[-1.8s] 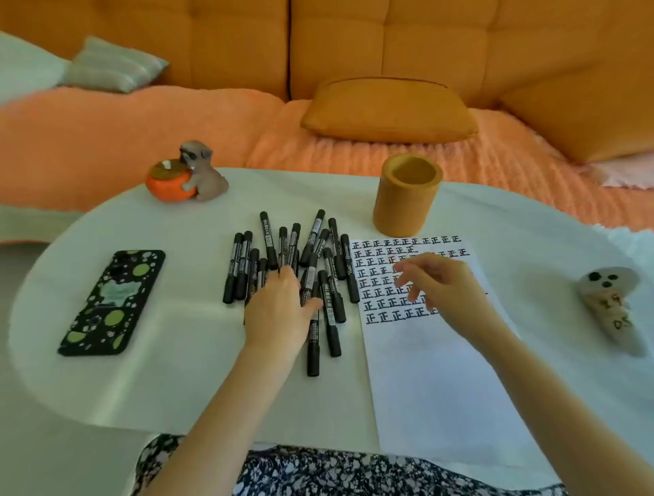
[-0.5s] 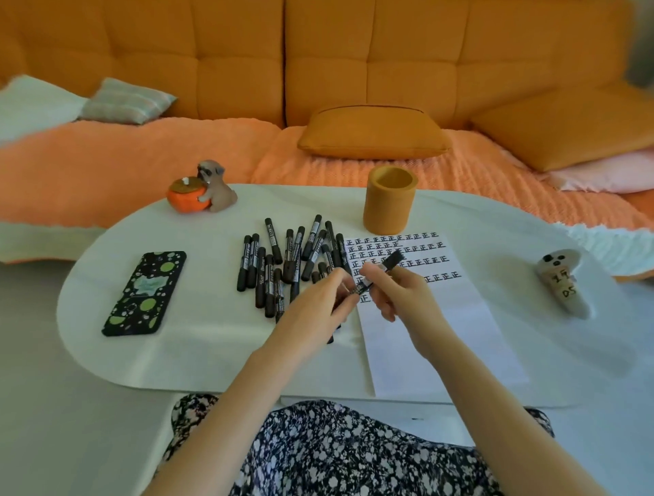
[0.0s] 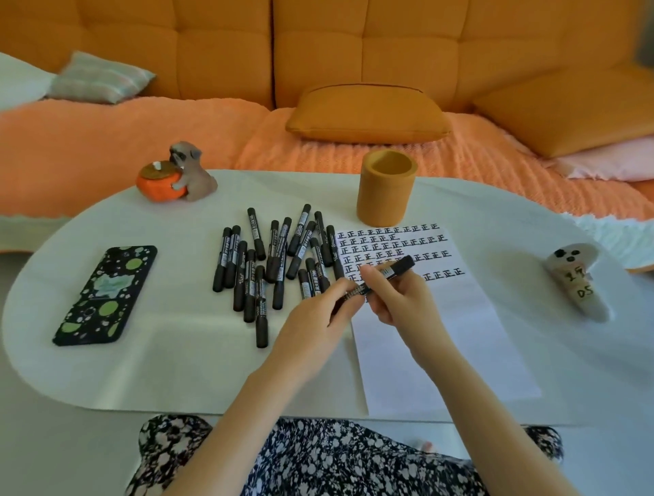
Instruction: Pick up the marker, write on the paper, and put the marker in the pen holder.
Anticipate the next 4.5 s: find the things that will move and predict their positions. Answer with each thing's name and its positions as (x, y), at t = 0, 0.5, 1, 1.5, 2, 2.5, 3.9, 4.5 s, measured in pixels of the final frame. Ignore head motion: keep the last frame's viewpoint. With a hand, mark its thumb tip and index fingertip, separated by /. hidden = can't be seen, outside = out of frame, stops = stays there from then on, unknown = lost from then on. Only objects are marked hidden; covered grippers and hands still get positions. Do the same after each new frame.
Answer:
black marker: (376, 280) (378, 287) (409, 274) (401, 286) (401, 291) stops
left hand: (364, 295)/(363, 298) (373, 296)/(374, 305) (350, 309)/(351, 294) (360, 336)/(366, 318) stops
right hand: (363, 265)/(373, 292) (373, 268)/(382, 294) (401, 264)/(396, 269) (370, 274)/(377, 289) (374, 279)/(383, 295) (370, 279)/(380, 297) (378, 282)/(387, 297) (372, 280)/(382, 297)

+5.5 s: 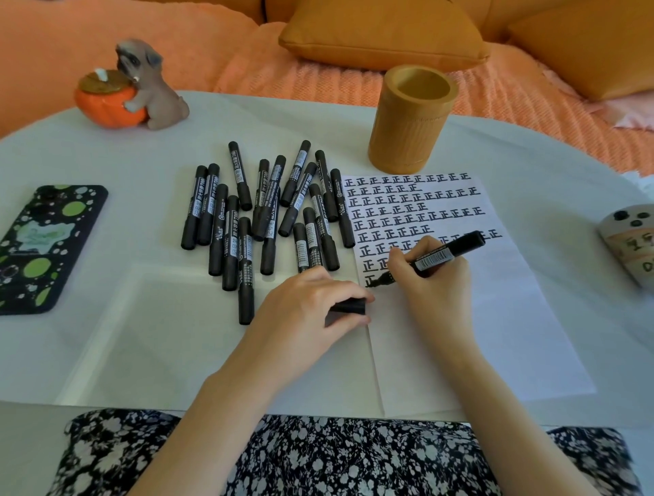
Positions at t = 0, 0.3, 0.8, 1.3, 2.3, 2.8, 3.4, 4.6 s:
black marker: (429, 261) (438, 259) (452, 251) (440, 250) (410, 257) (375, 222) (454, 58) (421, 77)
left hand: (371, 319)/(379, 294) (371, 319)/(379, 296) (377, 311)/(382, 286) (384, 295)/(357, 272) (393, 279)/(368, 274) (373, 224)/(361, 229) (338, 203)/(345, 198) (326, 205)/(335, 197)
right hand: (393, 249)/(410, 267) (404, 251)/(421, 267) (414, 229)/(432, 257) (409, 221)/(441, 258) (382, 235)/(391, 264) (382, 235)/(387, 209) (450, 49)/(455, 45) (334, 209)/(354, 210)

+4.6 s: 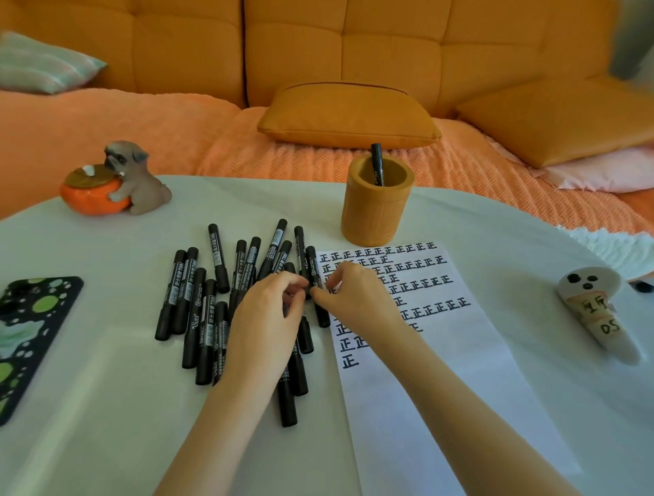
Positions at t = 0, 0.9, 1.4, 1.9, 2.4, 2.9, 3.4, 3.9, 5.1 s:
black marker: (317, 286) (381, 297) (384, 318) (381, 324) (410, 322) (419, 337) (418, 341) (412, 344) (419, 344)
left hand: (301, 287)/(309, 278) (362, 324)/(363, 310) (365, 329)/(369, 328) (368, 328)/(363, 355) (367, 337)/(371, 328) (342, 347)/(337, 330) (346, 354)/(350, 334) stops
right hand: (310, 287)/(329, 285) (353, 300)/(359, 311) (360, 310)/(364, 333) (361, 311)/(370, 344) (382, 310)/(381, 314) (384, 314)/(399, 336) (386, 317)/(400, 344) (380, 321)/(395, 345) (390, 326)/(407, 350)

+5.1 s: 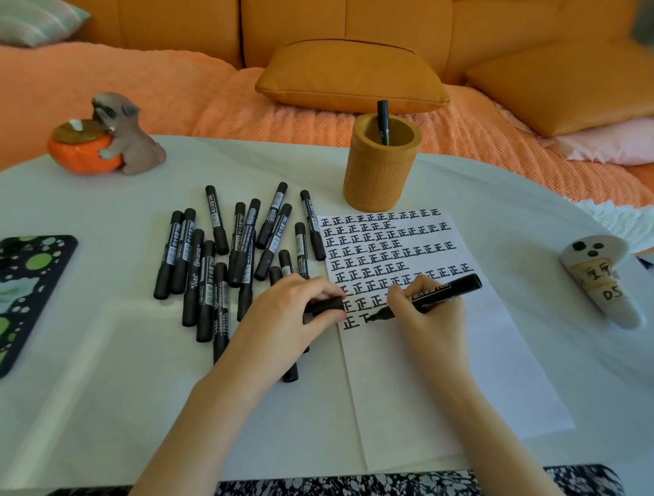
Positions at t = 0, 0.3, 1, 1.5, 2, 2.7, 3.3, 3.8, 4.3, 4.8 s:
black marker: (425, 300) (425, 299) (419, 301) (422, 301) (419, 301) (432, 299) (426, 278) (402, 282) (396, 274) (363, 257)
left hand: (348, 315)/(351, 295) (347, 314)/(350, 296) (347, 314)/(350, 296) (346, 313)/(350, 295) (346, 314)/(350, 296) (347, 315)/(350, 296) (359, 307)/(348, 284) (373, 313)/(360, 304) (369, 296)/(357, 288) (345, 260)/(341, 256)
right hand: (393, 288)/(410, 311) (393, 286)/(410, 308) (385, 286)/(401, 309) (390, 291)/(405, 313) (385, 291)/(403, 310) (400, 291)/(413, 307) (390, 256)/(416, 290) (377, 268)/(399, 294) (366, 255)/(389, 288) (360, 269)/(364, 251)

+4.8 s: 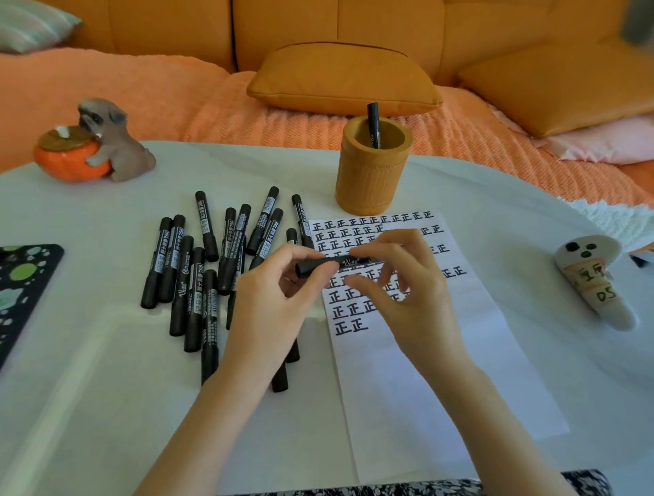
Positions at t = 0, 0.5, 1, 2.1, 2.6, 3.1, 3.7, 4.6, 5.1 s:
black marker: (350, 263) (386, 177) (384, 98) (381, 132) stops
black marker: (292, 239) (292, 239) (292, 239) (299, 262) (354, 253) (378, 259) (378, 258) (432, 283) (433, 295)
left hand: (334, 266)/(331, 262) (319, 250)/(322, 243) (300, 263)/(299, 246) (306, 264)/(285, 237) (345, 274)/(345, 257) (354, 274)/(361, 276) (363, 274)/(362, 292) (350, 299)/(344, 275) (344, 307)/(343, 290)
right hand: (350, 275)/(354, 256) (378, 184)/(386, 177) (379, 98)/(386, 92) (349, 270)/(346, 278) (350, 246)/(350, 262) (369, 248)/(368, 269) (369, 248)/(368, 279) (394, 270)/(403, 286) (395, 283)/(415, 306)

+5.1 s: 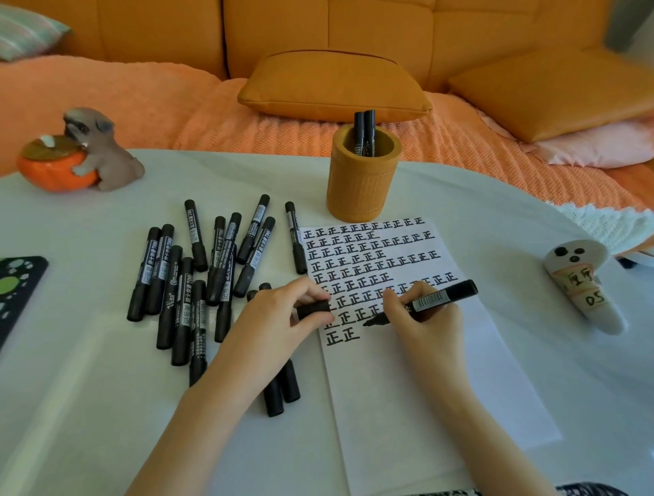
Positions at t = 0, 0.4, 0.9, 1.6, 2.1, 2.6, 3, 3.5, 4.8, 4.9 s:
black marker: (422, 305) (415, 305) (419, 304) (419, 306) (422, 304) (416, 306) (415, 307) (418, 307) (436, 295) (440, 289)
left hand: (335, 316)/(333, 299) (336, 315)/(332, 299) (335, 314)/(332, 300) (335, 314)/(331, 300) (335, 314)/(331, 300) (335, 314)/(331, 300) (336, 315)/(332, 300) (336, 315)/(333, 301) (342, 309)/(342, 293) (344, 307)/(348, 290)
right hand: (386, 291)/(405, 315) (380, 291)/(397, 315) (389, 290)/(406, 315) (387, 302)/(408, 319) (389, 296)/(409, 318) (385, 293)/(402, 317) (383, 296)/(402, 316) (386, 301)/(404, 318) (399, 277)/(414, 304) (401, 265)/(412, 290)

